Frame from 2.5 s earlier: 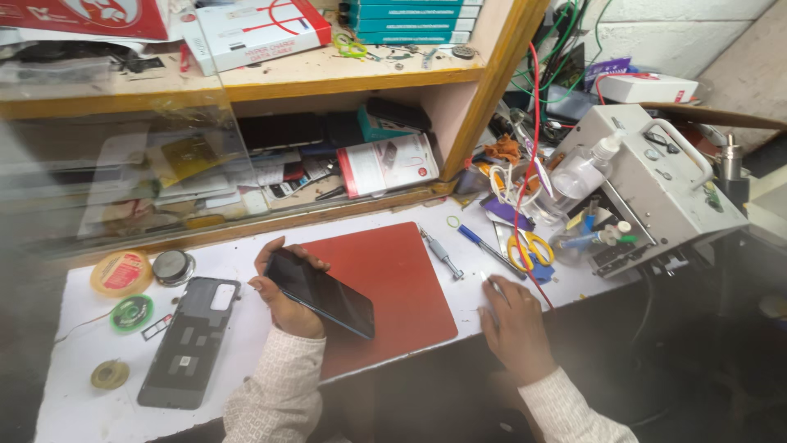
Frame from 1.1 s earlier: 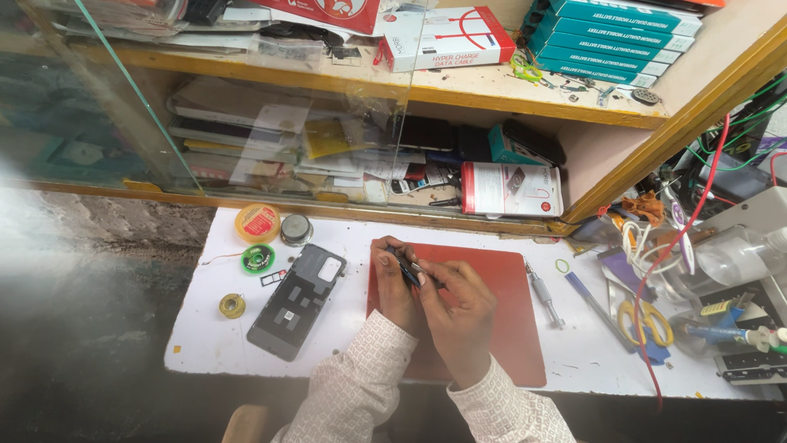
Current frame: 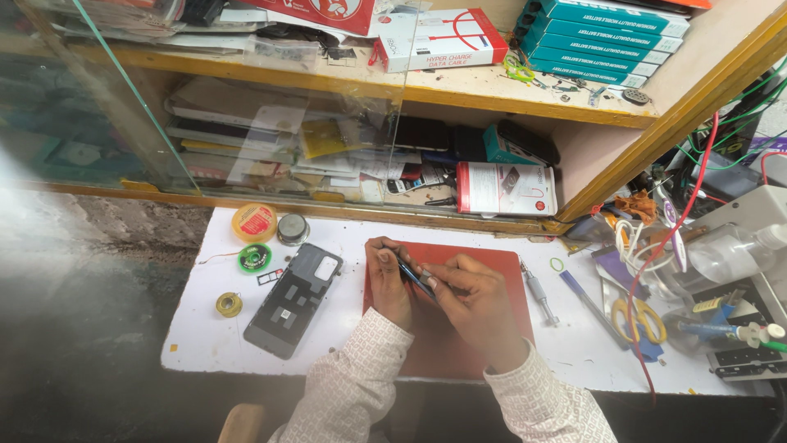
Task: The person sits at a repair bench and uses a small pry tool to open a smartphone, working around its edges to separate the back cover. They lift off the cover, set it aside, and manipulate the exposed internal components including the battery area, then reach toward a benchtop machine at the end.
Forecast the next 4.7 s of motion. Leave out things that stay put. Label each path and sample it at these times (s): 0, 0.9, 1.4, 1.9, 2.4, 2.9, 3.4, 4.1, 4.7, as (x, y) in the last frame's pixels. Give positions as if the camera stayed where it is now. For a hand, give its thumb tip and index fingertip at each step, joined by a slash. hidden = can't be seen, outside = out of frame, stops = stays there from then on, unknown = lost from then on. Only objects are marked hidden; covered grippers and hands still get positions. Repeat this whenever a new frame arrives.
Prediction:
blue-edged smartphone with exposed battery: (416, 278) (433, 290) (438, 295) (444, 295) (450, 290) (439, 288) (440, 290) (439, 286) (463, 287)
small flat metal pry blade: (425, 278) (450, 299) (508, 306) stops
left hand: (380, 252)/(396, 250) (383, 253)/(400, 251) (380, 250)/(402, 251) (387, 254)/(413, 255) (401, 256)/(411, 256) (394, 254)/(400, 255) (394, 255)/(400, 258) (417, 263)/(411, 260) (403, 267)/(425, 246)
right hand: (435, 284)/(425, 266) (464, 305)/(457, 286) (532, 309)/(537, 302) unknown

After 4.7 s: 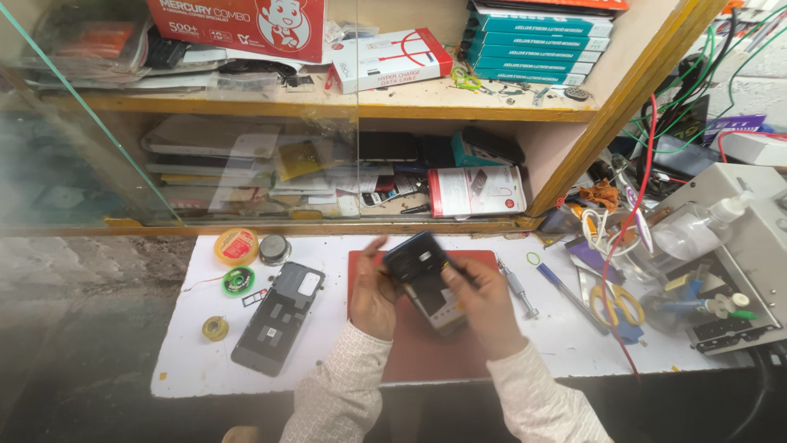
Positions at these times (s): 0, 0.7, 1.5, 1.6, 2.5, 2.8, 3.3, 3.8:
blue-edged smartphone with exposed battery: (427, 284) (436, 287) (425, 275) (418, 274) (429, 302) (424, 299) stops
left hand: (366, 270)/(388, 249) (416, 279)/(422, 265) (406, 274)/(401, 244) (405, 275)/(390, 238) (400, 271)/(394, 252) (394, 270)/(393, 253) (381, 261)/(395, 250) (367, 256)/(391, 246)
right hand: (448, 276)/(440, 270) (455, 269)/(443, 266) (446, 278)/(442, 269) (437, 286)/(439, 272) outside outside outside outside

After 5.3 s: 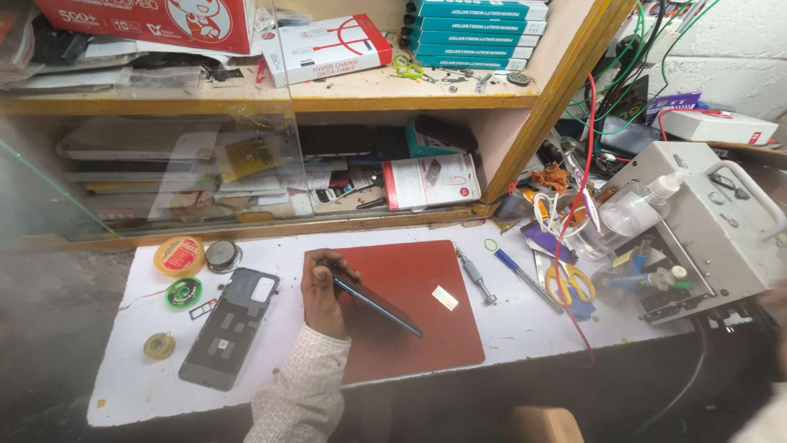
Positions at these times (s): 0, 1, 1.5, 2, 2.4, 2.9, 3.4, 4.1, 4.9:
blue-edged smartphone with exposed battery: (371, 302) (366, 302) (369, 332) (346, 304) (339, 297) (338, 295) (335, 293) (355, 310) (360, 302)
left hand: (318, 271)/(337, 260) (311, 277)/(329, 290) (353, 311)/(385, 335) (316, 294)/(356, 287) (316, 297)/(351, 287) (318, 298)/(349, 288) (323, 303)/(349, 288) (322, 311)/(364, 286) (338, 301)/(367, 287)
right hand: (749, 289)/(721, 286) (424, 300)/(422, 300) (397, 267)/(395, 267) (372, 317)/(365, 310) (366, 319)/(365, 317) (364, 319)/(365, 319) (359, 320)/(368, 313) (373, 330)/(394, 323) (387, 326)/(385, 324)

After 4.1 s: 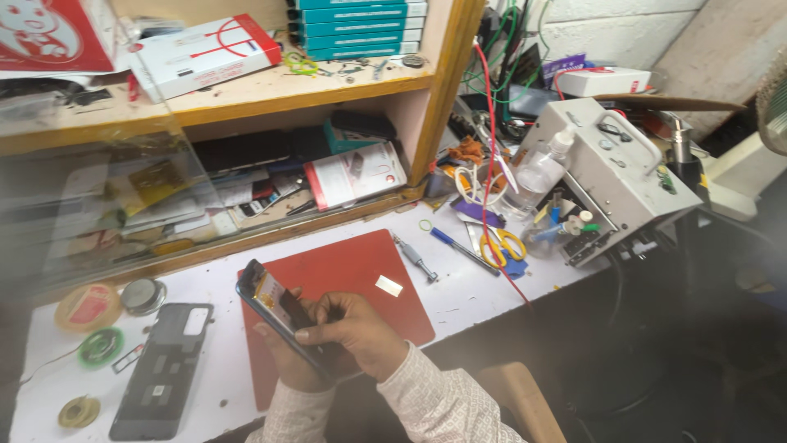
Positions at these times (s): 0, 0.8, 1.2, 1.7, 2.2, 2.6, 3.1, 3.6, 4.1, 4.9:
blue-edged smartphone with exposed battery: (285, 320) (290, 311) (287, 303) (286, 310) (296, 309) (300, 312) (296, 305) (296, 305) (276, 340) outside
left hand: (251, 329)/(296, 294) (267, 315)/(298, 294) (272, 311)/(297, 297) (270, 317)/(296, 295) (280, 315)/(316, 301) (315, 346)/(324, 342) (288, 326)/(316, 316) (305, 307)/(332, 303) (237, 347)/(282, 317) outside
right hand: (303, 336)/(325, 323) (319, 328)/(318, 327) (310, 329)/(318, 325) (313, 345)/(316, 330) (322, 335)/(327, 324) (328, 334)/(337, 317) (334, 327)/(346, 304) (346, 329)/(356, 298) (330, 349)/(326, 321) outside

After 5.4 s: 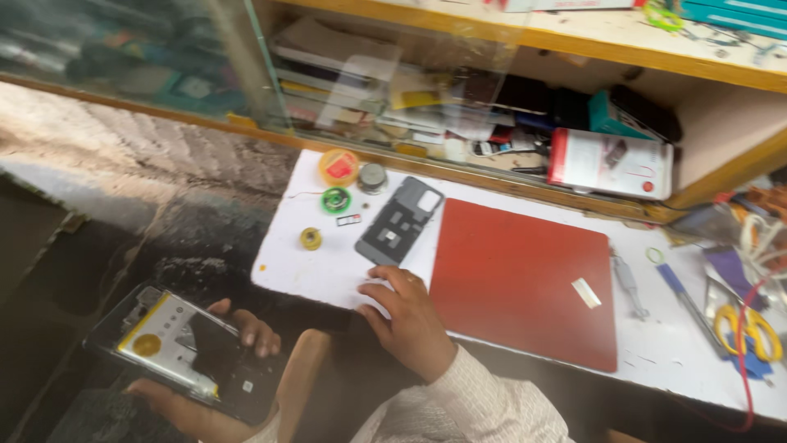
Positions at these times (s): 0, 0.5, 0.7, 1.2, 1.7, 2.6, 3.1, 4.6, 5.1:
blue-edged smartphone with exposed battery: (191, 354) (130, 384) (141, 381) (138, 384) (148, 383) (150, 382) (147, 381) (266, 329) (374, 316)
left hand: (128, 399)/(228, 320) (72, 407)/(158, 338) (84, 400)/(165, 336) (80, 405)/(161, 338) (90, 400)/(168, 337) (91, 401)/(168, 338) (90, 398)/(168, 339) (257, 324)/(287, 288) (378, 315)/(391, 290)
right hand: (359, 310)/(361, 288) (234, 271)/(236, 266) (237, 273)/(238, 271) (237, 270)/(238, 263) (232, 271)/(226, 261) (218, 264)/(215, 257) (231, 268)/(227, 255) (366, 268)/(357, 272) (457, 279)/(454, 277)

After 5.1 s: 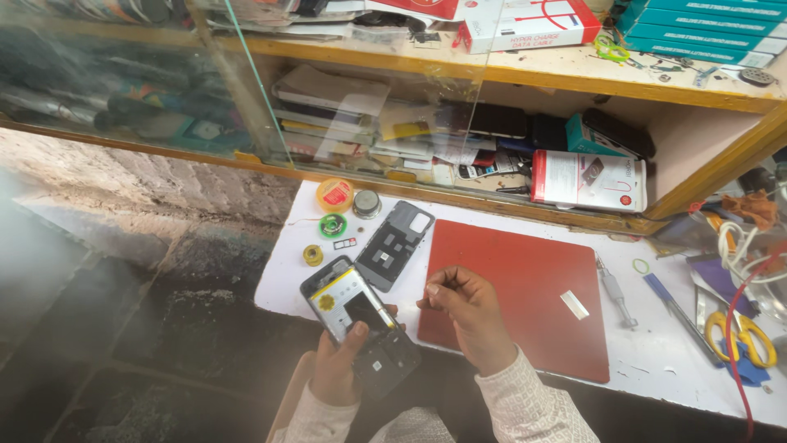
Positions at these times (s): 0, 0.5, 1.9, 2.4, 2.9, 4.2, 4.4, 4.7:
blue-edged smartphone with exposed battery: (359, 325) (417, 312) (442, 316) (439, 322) (434, 324) (430, 320) stops
left hand: (361, 322)/(376, 301) (397, 290)/(428, 282) (438, 316)/(450, 308) (440, 325)/(449, 312) (436, 330)/(443, 311) stops
right hand: (434, 288)/(431, 286) (485, 319)/(485, 316) (492, 341)/(488, 341) (488, 343)/(486, 346) (489, 347)/(485, 347) (481, 343)/(479, 340) (479, 341)/(473, 341) (480, 344)/(472, 345)

